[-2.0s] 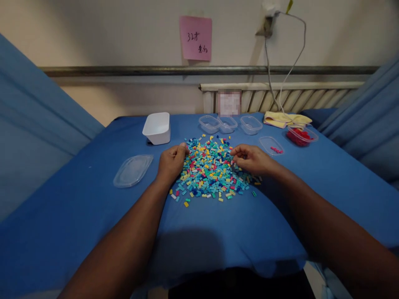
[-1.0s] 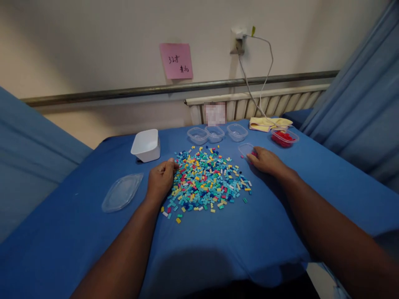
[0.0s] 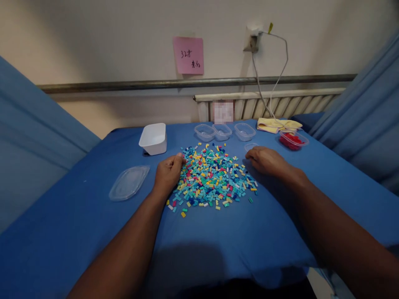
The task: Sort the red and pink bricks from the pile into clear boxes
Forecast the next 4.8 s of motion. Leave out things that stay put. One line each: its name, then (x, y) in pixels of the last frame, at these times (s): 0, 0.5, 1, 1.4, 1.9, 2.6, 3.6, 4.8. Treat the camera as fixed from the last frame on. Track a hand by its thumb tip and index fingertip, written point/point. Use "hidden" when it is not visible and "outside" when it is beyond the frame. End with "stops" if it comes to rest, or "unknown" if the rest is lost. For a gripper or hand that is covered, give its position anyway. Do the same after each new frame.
right hand: (252, 160)/(246, 160) (250, 155)/(244, 154) (247, 156)/(253, 151) (230, 156)/(225, 157) (229, 160)/(227, 163) (224, 174)/(221, 177) (224, 170)/(225, 169) (227, 181)/(225, 185)

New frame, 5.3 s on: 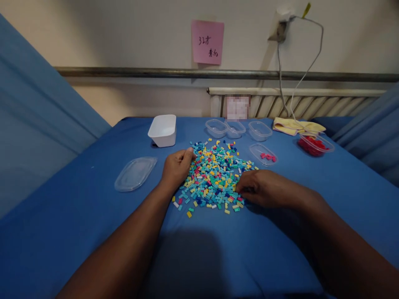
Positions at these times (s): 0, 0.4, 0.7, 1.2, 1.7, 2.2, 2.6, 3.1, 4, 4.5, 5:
small pink brick: hidden hidden hidden (243, 211) (243, 211) (243, 211) (243, 211) (240, 219) (255, 178) (260, 163) hidden
left hand: (192, 149)/(195, 160) (193, 149)/(195, 160) (193, 150)/(196, 161) (193, 150)/(195, 161) (193, 149)/(196, 160) (194, 150)/(196, 161) (194, 150)/(196, 161) (194, 150)/(196, 162) (184, 146)/(189, 157) stops
right hand: (244, 194)/(240, 200) (249, 196)/(242, 198) (247, 195)/(242, 197) (244, 197)/(244, 199) (246, 210)/(241, 213) (251, 205)/(247, 212) (250, 207)/(251, 216) (250, 216)/(249, 223) (254, 230)/(246, 239) (266, 172)/(261, 170) (271, 150)/(266, 147)

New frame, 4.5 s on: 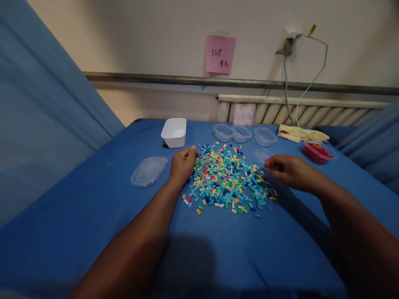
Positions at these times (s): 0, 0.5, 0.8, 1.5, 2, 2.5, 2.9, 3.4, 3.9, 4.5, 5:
right hand: (272, 175)/(266, 173) (277, 155)/(272, 152) (239, 168)/(234, 155) (223, 195)/(218, 175) (230, 219)/(220, 188) (198, 213)/(198, 182) (223, 242)/(213, 201) (230, 182)/(221, 171) (230, 194)/(227, 199) (234, 194)/(225, 193) (244, 207)/(244, 214)

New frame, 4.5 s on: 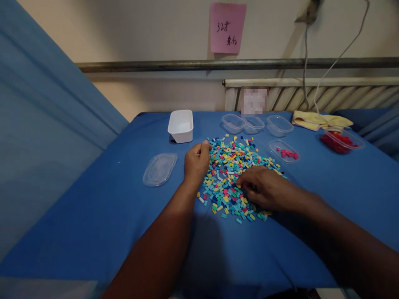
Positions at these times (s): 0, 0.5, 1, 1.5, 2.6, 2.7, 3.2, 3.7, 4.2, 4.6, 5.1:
small pink brick: hidden hidden (251, 195) (284, 151) hidden hidden hidden hidden hidden hidden hidden
right hand: (250, 189)/(240, 188) (263, 203)/(263, 209) (256, 197)/(259, 202) (289, 151)/(290, 152) (241, 198)/(239, 203) (242, 199)/(240, 203) (267, 185)/(260, 188) (268, 201)/(264, 207) (266, 197)/(263, 203) (265, 194)/(264, 199) (251, 212)/(252, 220)

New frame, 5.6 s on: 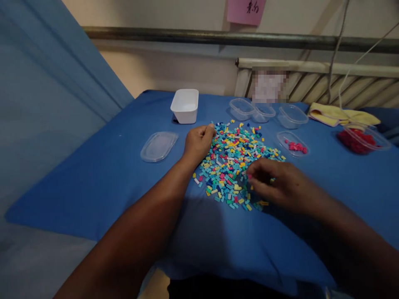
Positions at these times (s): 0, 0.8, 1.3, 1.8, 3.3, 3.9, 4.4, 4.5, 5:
small pink brick: hidden hidden hidden hidden hidden (220, 177) (242, 160) (268, 147) hidden
right hand: (252, 182)/(249, 181) (272, 153)/(267, 151) (235, 202)/(237, 206) (239, 197)/(234, 198) (227, 182)/(225, 188) (228, 181)/(228, 188) (249, 165)/(246, 164) (269, 152)/(267, 151) (297, 137)/(294, 135)

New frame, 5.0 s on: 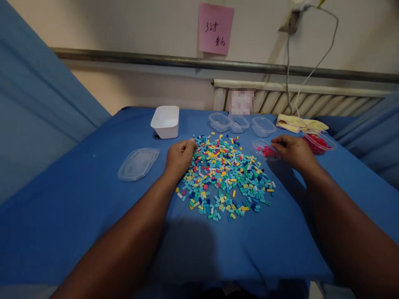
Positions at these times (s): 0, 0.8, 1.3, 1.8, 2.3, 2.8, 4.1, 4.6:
left hand: (194, 140)/(196, 152) (191, 139)/(192, 150) (186, 200)/(191, 199) (183, 201)/(185, 200) (185, 197)/(188, 196) (195, 187)/(201, 186) (253, 165)/(246, 164) (244, 167)/(250, 170)
right hand: (272, 145)/(270, 143) (220, 191)/(215, 193) (225, 188)/(216, 186) (226, 189)/(218, 190) (207, 191)/(204, 193) (213, 184)/(208, 183) (248, 167)/(246, 165) (246, 168)/(243, 166)

